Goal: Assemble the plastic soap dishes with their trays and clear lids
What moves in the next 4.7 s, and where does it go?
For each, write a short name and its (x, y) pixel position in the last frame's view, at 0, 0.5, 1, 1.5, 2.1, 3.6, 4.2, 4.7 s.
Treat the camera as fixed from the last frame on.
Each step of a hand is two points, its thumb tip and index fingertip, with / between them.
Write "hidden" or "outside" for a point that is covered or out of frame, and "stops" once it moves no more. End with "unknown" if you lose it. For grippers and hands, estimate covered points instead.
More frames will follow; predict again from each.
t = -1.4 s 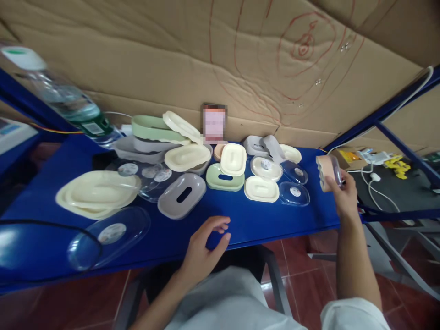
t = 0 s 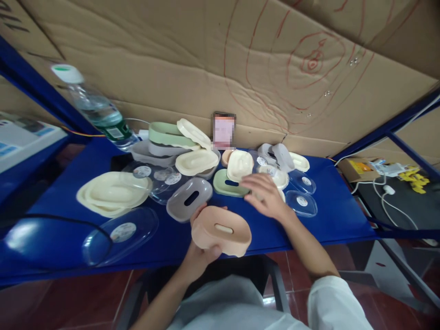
peach slotted soap dish: (221, 231) (213, 223) (246, 170) (255, 158) (259, 147) (263, 150) stops
cream plastic drip tray: hidden hidden (219, 233) (223, 236) (225, 237) (208, 236) (237, 168) (240, 168)
gray slotted soap dish: (190, 199) (190, 199) (190, 199) (190, 199) (190, 199) (190, 199) (190, 199) (204, 211)
clear lid with sticker: (122, 235) (122, 235) (122, 235) (122, 235) (122, 235) (122, 235) (122, 235) (140, 230)
left hand: (220, 245)/(202, 204) (210, 241)/(193, 207) (225, 244)/(202, 206) (229, 249)/(209, 209) (233, 257)/(213, 213) (215, 256)/(185, 214) (182, 241)/(148, 226) (174, 250)/(176, 228)
right hand: (245, 199)/(237, 186) (233, 246)/(220, 229) (254, 182)/(249, 174) (264, 170)/(262, 163) (264, 160)/(263, 154) (223, 262)/(213, 228) (241, 184)/(236, 169) (213, 231)/(199, 224)

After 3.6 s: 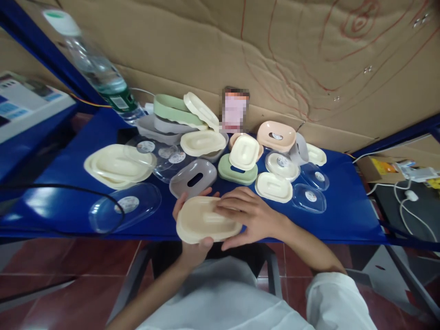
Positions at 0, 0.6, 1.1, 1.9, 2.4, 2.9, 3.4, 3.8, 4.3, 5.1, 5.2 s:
cream plastic drip tray: (208, 220) (245, 153) stops
gray slotted soap dish: (193, 180) (193, 180) (207, 195) (211, 214) (227, 205) (238, 201) (235, 203) (233, 204) stops
cream plastic drip tray: (274, 187) (274, 187) (274, 187) (266, 195) (252, 199) hidden hidden hidden hidden hidden hidden
clear lid with sticker: (126, 207) (126, 207) (143, 205) (159, 205) (159, 205) (159, 205) (159, 205) (181, 223) (228, 204) stops
left hand: (213, 241)/(186, 195) (182, 221)/(147, 202) (175, 228)/(177, 207) (207, 237)/(213, 223) (216, 227)/(226, 217) (227, 223)/(235, 209) (209, 226)/(216, 211) (180, 240)/(186, 223) (223, 222)/(229, 207) stops
right hand: (221, 247)/(214, 213) (247, 171)/(243, 154) (215, 215)/(201, 206) (250, 186)/(253, 189) (257, 232)/(251, 216) (253, 215)/(252, 195) (250, 218)/(245, 203) (249, 219)/(244, 203) (246, 223)/(266, 192) (248, 221)/(243, 203) (247, 222)/(244, 202)

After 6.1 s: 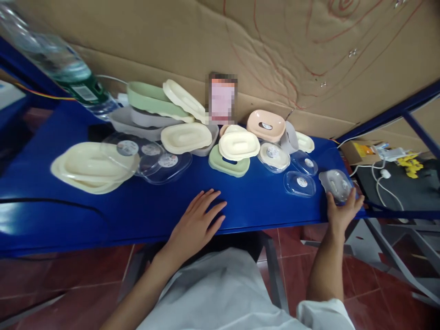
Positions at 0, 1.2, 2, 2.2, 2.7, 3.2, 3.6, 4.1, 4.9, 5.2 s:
cream plastic drip tray: hidden (232, 145) (232, 145) (232, 145) (232, 145) (227, 156) (228, 168) (224, 171) stops
cream plastic drip tray: (239, 145) (229, 166) hidden hidden hidden hidden hidden hidden hidden hidden
green slotted soap dish: (229, 161) (215, 197) (219, 206) (220, 206) (219, 205) (181, 201) (185, 202) (209, 216) (219, 215) (221, 216)
clear lid with sticker: (300, 184) (300, 184) (300, 184) (300, 184) (300, 184) (300, 184) (300, 184) (284, 200) (219, 212) (222, 213)
left hand: (222, 217)/(226, 204) (201, 213)/(205, 205) (201, 222)/(209, 213) (205, 227)/(211, 217) (202, 225)/(210, 216) (172, 221)/(175, 213) (175, 222)/(179, 215) (192, 234)/(199, 229) (208, 235)/(205, 200) (209, 236)/(207, 202)
right hand: (328, 190)/(351, 188) (238, 185)/(232, 170) (243, 223)/(244, 204) (233, 225)/(227, 210) (233, 213)/(228, 192) (227, 200)/(224, 182) (229, 207)/(222, 195) (278, 212)/(281, 197) (218, 235)/(213, 219) (218, 235)/(213, 221)

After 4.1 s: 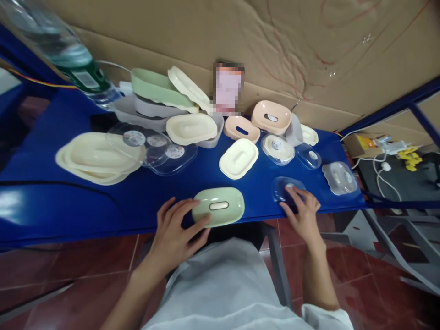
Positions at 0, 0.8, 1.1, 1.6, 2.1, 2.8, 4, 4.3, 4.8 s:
cream plastic drip tray: (239, 159) (239, 159) (239, 159) (239, 159) (239, 159) (218, 185) hidden hidden hidden
peach slotted soap dish: (272, 117) (272, 117) (272, 117) (272, 117) (272, 117) (272, 117) (217, 188) (219, 193) (217, 198)
clear lid with sticker: (277, 148) (277, 148) (277, 148) (277, 148) (277, 148) (277, 148) (277, 148) (272, 159) (216, 196)
green slotted soap dish: (218, 206) (226, 205) (228, 206) (239, 201) (317, 182) (322, 180) stops
clear lid with sticker: (289, 191) (227, 202) (229, 203) (241, 199) (319, 180) (324, 178) stops
left hand: (202, 223)/(209, 218) (218, 223)/(214, 191) (219, 225)/(216, 193) (218, 222)/(218, 194) (221, 208)/(226, 189) (202, 204)/(202, 198) (206, 207)/(205, 189) (206, 210)/(204, 185) (207, 213)/(202, 183)
right hand: (283, 202)/(286, 187) (227, 223)/(222, 209) (227, 224)/(222, 211) (241, 220)/(236, 209) (292, 192)/(303, 175) (255, 169)/(250, 153) (249, 182)/(253, 161) (267, 177)/(277, 159) (227, 215)/(217, 193)

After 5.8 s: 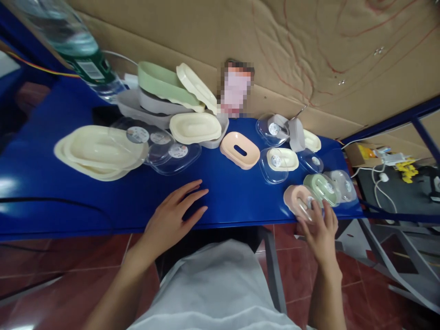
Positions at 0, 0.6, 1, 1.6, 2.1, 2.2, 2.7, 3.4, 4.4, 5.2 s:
peach slotted soap dish: (301, 202) (309, 195) stops
clear lid with sticker: (304, 201) (312, 193) stops
peach slotted soap dish: (240, 150) (238, 152) (213, 189) (218, 199) (227, 199) (227, 202) (214, 207) (212, 196) (225, 193) (277, 165)
cream plastic drip tray: (283, 159) (283, 159) (283, 159) (277, 173) (227, 222) (227, 222) hidden hidden hidden hidden
clear lid with sticker: (274, 165) (274, 165) (273, 163) (241, 162) (241, 162) (241, 162) (241, 162) (245, 170) (225, 191) (278, 161)
cream plastic drip tray: (195, 126) (195, 126) (195, 126) (195, 126) (195, 126) (195, 126) (195, 126) (195, 126) (195, 126) (211, 146)
left hand: (204, 208)/(207, 192) (203, 206)/(207, 187) (203, 206)/(209, 193) (205, 213)/(208, 204) (214, 216)/(217, 208) (213, 219)/(218, 211) (195, 224)/(202, 216) (198, 212)/(202, 194) (209, 213)/(205, 185) (210, 168)/(218, 163)
right hand: (300, 218)/(313, 202) (247, 178)/(239, 164) (263, 183)/(267, 166) (265, 187)/(263, 177) (255, 221)/(256, 208) (241, 229)/(246, 208) (228, 226)/(220, 209) (248, 186)/(251, 172) (236, 213)/(231, 197) (239, 207)/(240, 188)

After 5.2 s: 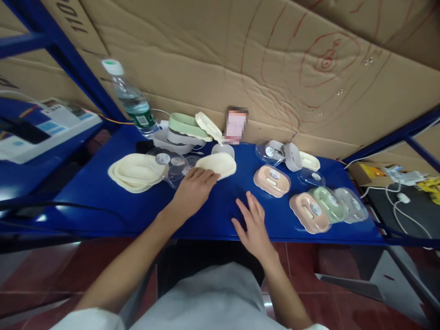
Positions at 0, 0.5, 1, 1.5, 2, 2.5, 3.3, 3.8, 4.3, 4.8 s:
cream plastic drip tray: (216, 166) (224, 205) (226, 205) (226, 214) hidden hidden hidden hidden hidden hidden
gray slotted soap dish: (223, 152) (223, 152) (224, 159) (228, 196) (232, 203) (239, 201) (241, 201) (240, 198) (240, 199) (242, 195)
cream plastic drip tray: (209, 127) (209, 127) (209, 127) (209, 127) (209, 127) (215, 134) (229, 169) stops
clear lid with sticker: (159, 161) (159, 161) (159, 161) (159, 161) (159, 161) (159, 161) (163, 161) (244, 202) (238, 200) (243, 194)
left hand: (213, 183)/(220, 179) (154, 189)/(150, 167) (226, 180)/(228, 170) (207, 212)/(212, 201) (217, 223)/(222, 211) (215, 144)/(216, 134) (193, 181)/(182, 154) (229, 221)/(243, 198) (218, 210)/(228, 190) (233, 210)/(234, 187)
right hand: (238, 220)/(237, 199) (232, 220)/(228, 211) (235, 219)/(233, 205) (238, 216)/(239, 197) (239, 221)/(236, 216) (245, 217)/(242, 211) (247, 218)/(243, 208) (254, 220)/(277, 197) (246, 217)/(244, 203) (251, 212)/(253, 197)

